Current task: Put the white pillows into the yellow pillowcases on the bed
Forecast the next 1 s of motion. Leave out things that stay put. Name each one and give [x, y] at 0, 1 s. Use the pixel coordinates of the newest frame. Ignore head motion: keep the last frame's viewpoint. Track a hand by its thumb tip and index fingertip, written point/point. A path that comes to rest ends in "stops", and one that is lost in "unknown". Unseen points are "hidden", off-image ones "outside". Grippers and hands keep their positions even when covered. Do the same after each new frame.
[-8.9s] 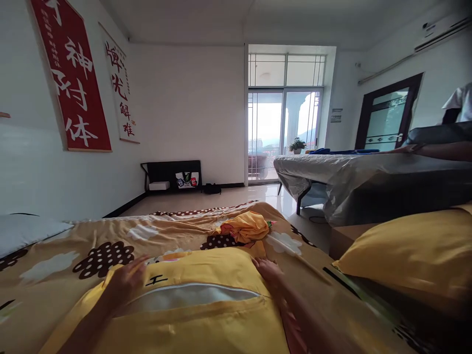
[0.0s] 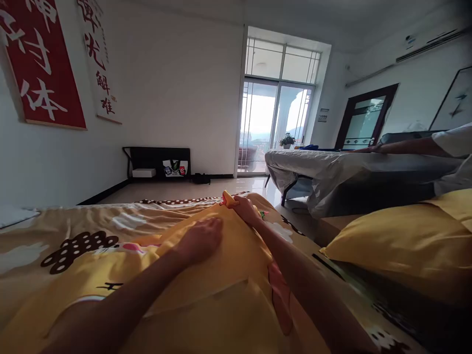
yellow pillowcase: [177, 290] [179, 305]
left hand: [216, 237]/[221, 226] [237, 285]/[248, 271]
right hand: [231, 205]/[231, 206] [247, 242]/[249, 245]

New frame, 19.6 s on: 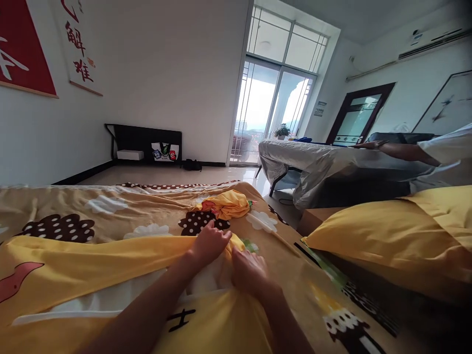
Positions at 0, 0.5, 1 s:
yellow pillowcase: [144, 295] [143, 307] [143, 298]
white pillow: [122, 295] [111, 290] [114, 289]
right hand: [240, 276]/[233, 262] [235, 261]/[233, 260] [223, 243]/[222, 234]

